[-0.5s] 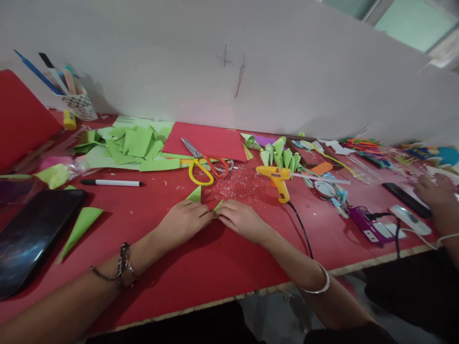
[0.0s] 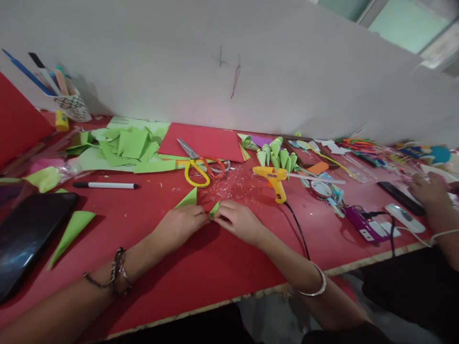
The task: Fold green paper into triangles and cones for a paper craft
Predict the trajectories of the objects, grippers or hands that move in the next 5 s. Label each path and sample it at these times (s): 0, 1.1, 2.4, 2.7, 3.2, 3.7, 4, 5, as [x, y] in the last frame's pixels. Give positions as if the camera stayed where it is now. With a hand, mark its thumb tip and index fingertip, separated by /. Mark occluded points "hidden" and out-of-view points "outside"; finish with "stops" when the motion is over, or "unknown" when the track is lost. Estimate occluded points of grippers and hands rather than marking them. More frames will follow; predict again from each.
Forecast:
small green paper cone: [214, 209] [213, 213] [213, 212] [213, 210] [212, 210] [213, 209] [210, 196] [207, 192]
thin wooden stick: hidden hidden hidden hidden hidden [205, 212] [203, 212] [212, 196]
left hand: [207, 219]/[206, 222] [206, 220]/[206, 221] [209, 221]/[208, 218] [209, 217]/[205, 219] [204, 219]/[204, 218] [213, 212]/[210, 232] [212, 206]/[207, 221] [211, 204]/[208, 212]
right hand: [215, 220]/[215, 221] [216, 217]/[213, 220] [216, 217]/[216, 222] [216, 218]/[217, 220] [217, 216]/[217, 218] [220, 211]/[215, 206] [219, 205]/[212, 201] [213, 196]/[210, 201]

